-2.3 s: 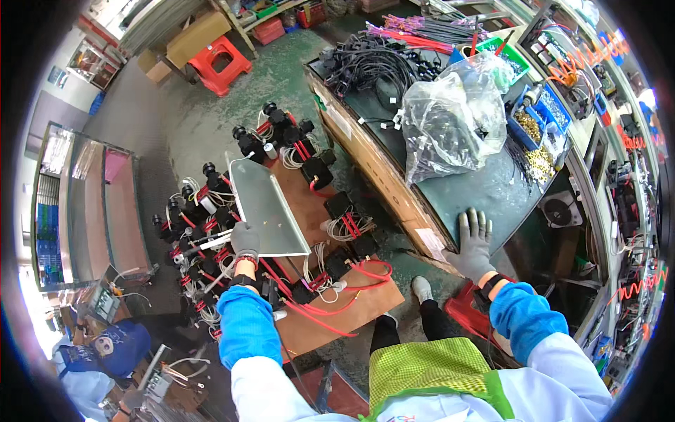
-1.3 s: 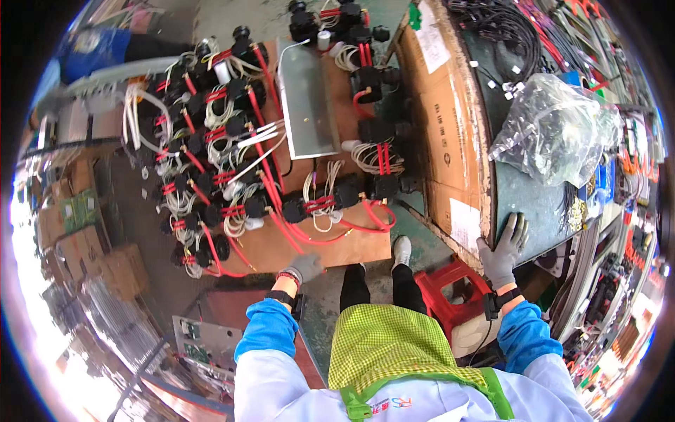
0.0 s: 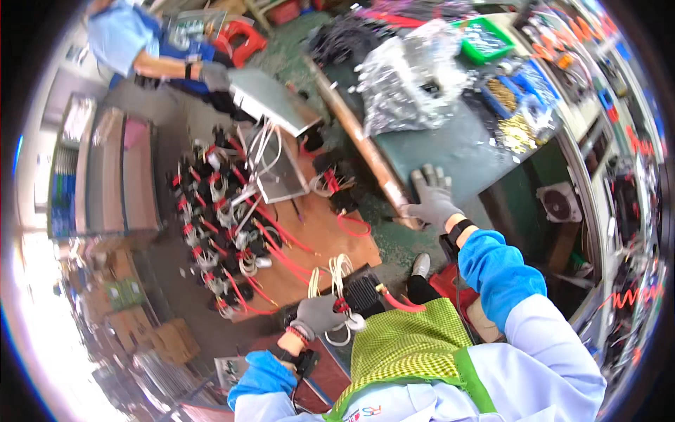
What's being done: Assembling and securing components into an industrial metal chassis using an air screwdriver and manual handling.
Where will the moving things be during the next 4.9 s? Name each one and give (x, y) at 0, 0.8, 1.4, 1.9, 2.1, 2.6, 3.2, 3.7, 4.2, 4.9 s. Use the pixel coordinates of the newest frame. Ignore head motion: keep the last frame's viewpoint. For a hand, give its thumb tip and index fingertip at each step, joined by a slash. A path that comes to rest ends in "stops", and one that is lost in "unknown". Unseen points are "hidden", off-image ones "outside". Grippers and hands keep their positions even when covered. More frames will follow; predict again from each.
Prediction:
black pump motor with red tubes and white wires: (340, 304) (454, 191) (448, 156) (429, 165) (447, 157) (439, 161) (435, 165) (448, 161) (486, 213) (467, 187)
left hand: (346, 317)/(335, 309) (459, 205)/(458, 184) (422, 134)/(417, 120) (448, 201)/(425, 183) (470, 189)/(439, 170) (428, 176)/(420, 173) (437, 172)/(433, 157) (451, 153)/(453, 153) (498, 231)/(484, 228) (440, 182)/(431, 177)
right hand: (406, 211)/(420, 172) (527, 230)/(514, 215) (485, 167)/(476, 141) (461, 177)/(443, 164) (459, 157)/(453, 150) (458, 124)/(438, 115) (447, 139)/(441, 132) (551, 136)/(549, 134) (574, 218)/(560, 217) (581, 220)/(572, 222)

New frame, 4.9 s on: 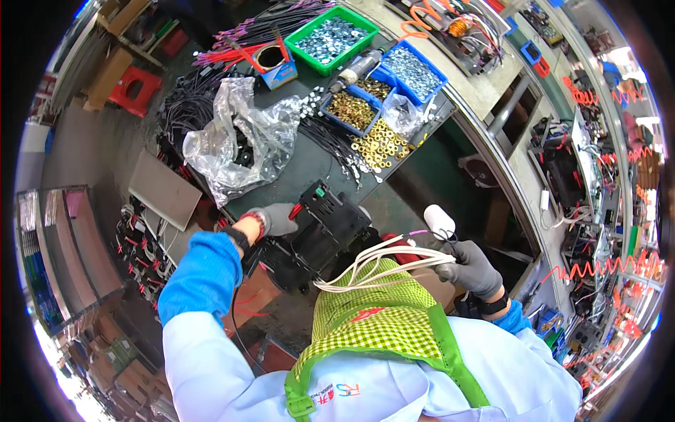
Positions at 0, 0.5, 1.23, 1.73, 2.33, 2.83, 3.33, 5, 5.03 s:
black pump motor with red tubes and white wires: (311, 238) (301, 228) stops
air screwdriver with orange coiled hose: (358, 70) (358, 70) (358, 70) (363, 75) (410, 112) (363, 276) (393, 291) (389, 262) (389, 262)
clear plastic bag of black parts: (242, 142) (242, 142) (239, 140) (236, 151) (229, 148) stops
small black rubber feet: hidden hidden hidden hidden (218, 180) (272, 243) (348, 263) (340, 231) (340, 232)
left hand: (297, 227)/(292, 220) (288, 211)/(284, 199) (254, 149)/(248, 147) (262, 160)/(259, 164) (200, 179)/(209, 169) (248, 226)/(267, 220) (351, 240)/(355, 244) (329, 227)/(339, 227) (330, 226)/(340, 226)
right hand: (437, 275)/(433, 268) (361, 185)/(360, 164) (344, 95)/(332, 70) (379, 66)/(352, 59) (426, 146)/(415, 128) (382, 313)/(375, 281) (401, 320)/(401, 294) (394, 287)/(398, 271) (394, 287)/(398, 271)

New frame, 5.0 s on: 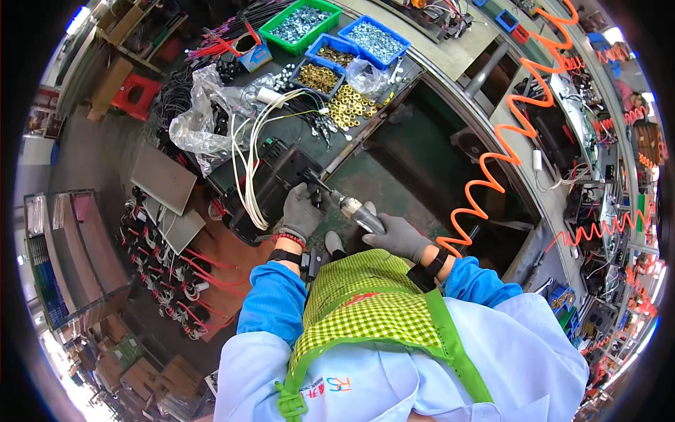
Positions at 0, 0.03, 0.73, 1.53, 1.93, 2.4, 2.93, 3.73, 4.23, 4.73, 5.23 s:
air screwdriver with orange coiled hose: (361, 215) (361, 215) (392, 230) (379, 237) (377, 236) (360, 225) (363, 222) (365, 221) (418, 211) (404, 200) (384, 189)
clear plastic bag of black parts: (210, 120) (210, 120) (210, 120) (210, 120) (210, 120) (210, 120) (210, 120) (210, 120) (210, 120) (217, 123) (238, 111)
left hand: (303, 187)/(312, 186) (303, 185)/(313, 184) (311, 169)/(321, 177) (326, 192)/(326, 189) (330, 192)/(330, 189) (320, 184)/(325, 189) (322, 183)/(326, 185) (319, 181)/(323, 180) (334, 196)/(332, 198) (236, 128)/(234, 126) (257, 126)/(257, 128)
right hand: (367, 239)/(374, 227) (367, 239)/(374, 227) (396, 255)/(403, 241) (385, 264)/(392, 249) (381, 260)/(389, 248) (364, 247)/(372, 237) (366, 243)/(374, 235) (372, 242)/(378, 231) (422, 231)/(430, 222) (406, 221)/(418, 217) (381, 214)/(393, 210)

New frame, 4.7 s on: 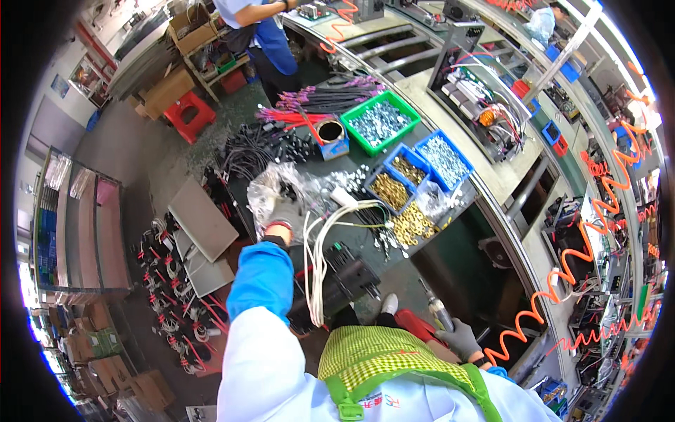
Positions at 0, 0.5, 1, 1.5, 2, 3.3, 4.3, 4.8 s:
air screwdriver with orange coiled hose: (441, 315) (429, 307) (437, 306) (407, 342) (366, 371) (346, 364) (343, 359) (363, 372)
clear plastic bag of black parts: (283, 196) (304, 190) (286, 201) stops
small black rubber feet: hidden hidden (267, 218) (307, 296) (302, 330) (317, 333) (311, 332) (319, 319)
left hand: (301, 207)/(298, 203) (320, 211)/(318, 211) (260, 207)/(264, 204) (299, 288)/(302, 268) (286, 309)/(305, 308) (321, 318)/(325, 324) (305, 325)/(316, 327) (314, 306)/(319, 313)
right hand: (438, 334)/(447, 330) (422, 329)/(431, 325) (434, 331)/(441, 322) (409, 370)/(415, 349) (368, 399)/(377, 380) (344, 387)/(356, 374) (341, 380)/(353, 370) (359, 394)/(372, 380)

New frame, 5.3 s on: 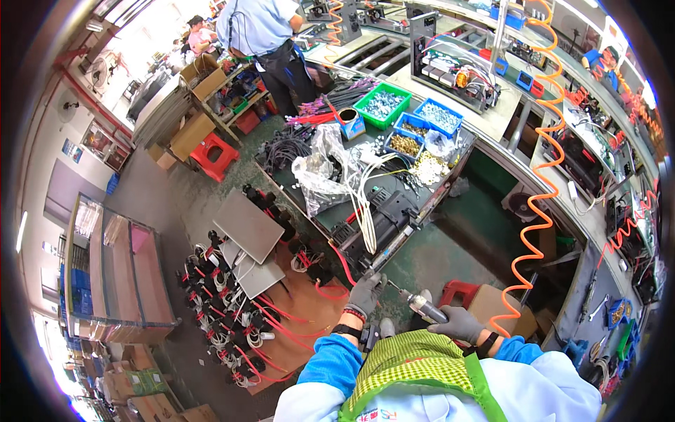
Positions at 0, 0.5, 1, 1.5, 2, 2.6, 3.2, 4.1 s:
air screwdriver with orange coiled hose: (426, 309) (419, 308) (403, 302) (404, 302) (403, 300) (441, 304) (449, 179) (401, 126)
small black rubber feet: (378, 281) (381, 280) (372, 280) (373, 278) (367, 273) (364, 268) (372, 275) hidden
left hand: (375, 276)/(376, 271) (378, 275)/(382, 274) (370, 269)/(375, 271) (372, 269)/(378, 270) (365, 281)/(369, 279) (369, 269)/(370, 274) (378, 274)/(379, 275) (362, 291)/(352, 297)
right hand: (430, 330)/(438, 318) (424, 328)/(431, 318) (406, 320)/(415, 316) (407, 317)/(415, 313) (405, 315)/(413, 313) (440, 324)/(450, 316) (461, 194)/(467, 183) (393, 148)/(377, 135)

